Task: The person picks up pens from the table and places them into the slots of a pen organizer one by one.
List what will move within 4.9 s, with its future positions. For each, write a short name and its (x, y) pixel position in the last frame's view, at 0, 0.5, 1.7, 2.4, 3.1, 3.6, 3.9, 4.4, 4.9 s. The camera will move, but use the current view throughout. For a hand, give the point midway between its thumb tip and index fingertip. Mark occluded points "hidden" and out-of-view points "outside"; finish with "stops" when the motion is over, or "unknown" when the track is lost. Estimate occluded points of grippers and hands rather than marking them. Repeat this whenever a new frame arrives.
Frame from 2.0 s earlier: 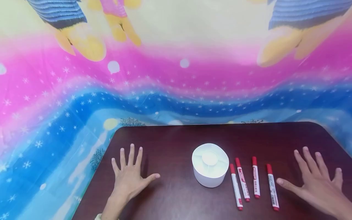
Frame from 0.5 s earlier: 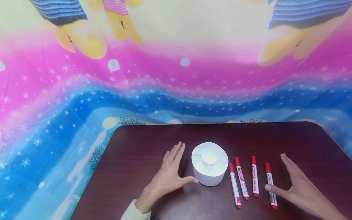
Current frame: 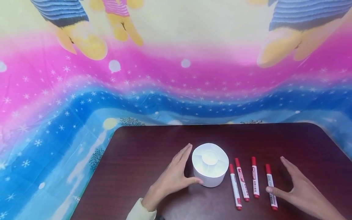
red-capped white marker: (271, 187) (271, 187) (271, 187) (273, 179) (260, 163) (253, 158) (250, 156) (244, 151) (237, 148)
right hand: (278, 171) (278, 174) (270, 176) (273, 167) (262, 153) (255, 148) (253, 146) (247, 141) (241, 137)

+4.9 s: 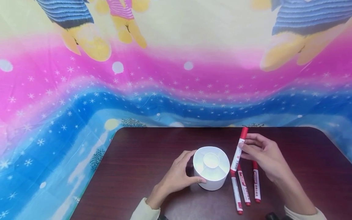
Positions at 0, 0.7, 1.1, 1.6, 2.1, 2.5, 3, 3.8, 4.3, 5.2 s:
red-capped white marker: (239, 150) (238, 148) (236, 148) (233, 150) (232, 150) (231, 151) (229, 152) (227, 152) (199, 152) (199, 152)
right hand: (243, 140) (242, 141) (241, 141) (239, 142) (237, 143) (237, 144) (233, 146) (230, 146) (231, 145) (240, 141)

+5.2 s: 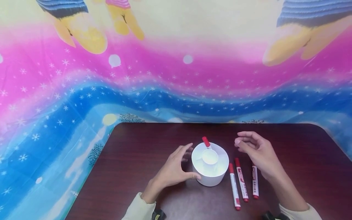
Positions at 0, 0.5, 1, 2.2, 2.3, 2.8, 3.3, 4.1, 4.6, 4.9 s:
red-capped white marker: (255, 180) (255, 180) (255, 180) (255, 180) (255, 180) (255, 180) (253, 180) (250, 164) (246, 160) (243, 157)
right hand: (240, 138) (241, 138) (240, 139) (255, 158) (257, 159) (260, 163) (256, 167) (254, 153) (249, 148) (246, 146)

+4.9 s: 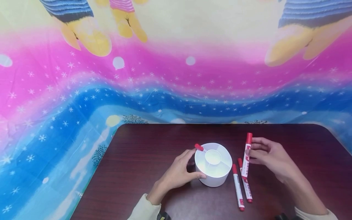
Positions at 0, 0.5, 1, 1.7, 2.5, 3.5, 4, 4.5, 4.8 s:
red-capped white marker: (247, 156) (243, 152) (240, 146) (239, 142) (234, 145) (230, 146) (227, 147) (201, 149) (201, 149)
right hand: (249, 146) (246, 142) (244, 137) (243, 136) (239, 138) (234, 138) (230, 140) (234, 139) (235, 140)

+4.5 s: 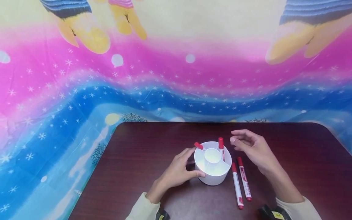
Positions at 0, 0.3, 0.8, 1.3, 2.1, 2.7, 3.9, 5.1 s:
red-capped white marker: (244, 178) (244, 178) (244, 178) (244, 178) (244, 178) (244, 178) (247, 169) (241, 146)
right hand: (234, 137) (235, 138) (247, 143) (250, 148) (250, 161) (247, 166) (248, 160) (242, 137)

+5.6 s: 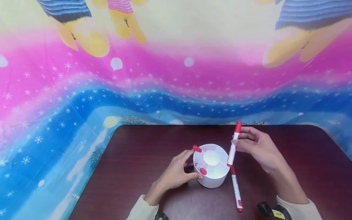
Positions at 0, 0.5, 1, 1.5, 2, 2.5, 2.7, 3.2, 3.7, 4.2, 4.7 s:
red-capped white marker: (234, 144) (233, 142) (231, 143) (229, 145) (229, 144) (227, 143) (227, 143) (225, 144) (222, 146) (212, 146) (212, 146)
right hand: (237, 135) (237, 135) (236, 135) (233, 137) (232, 137) (232, 137) (232, 137) (228, 138) (227, 139) (229, 137) (234, 135)

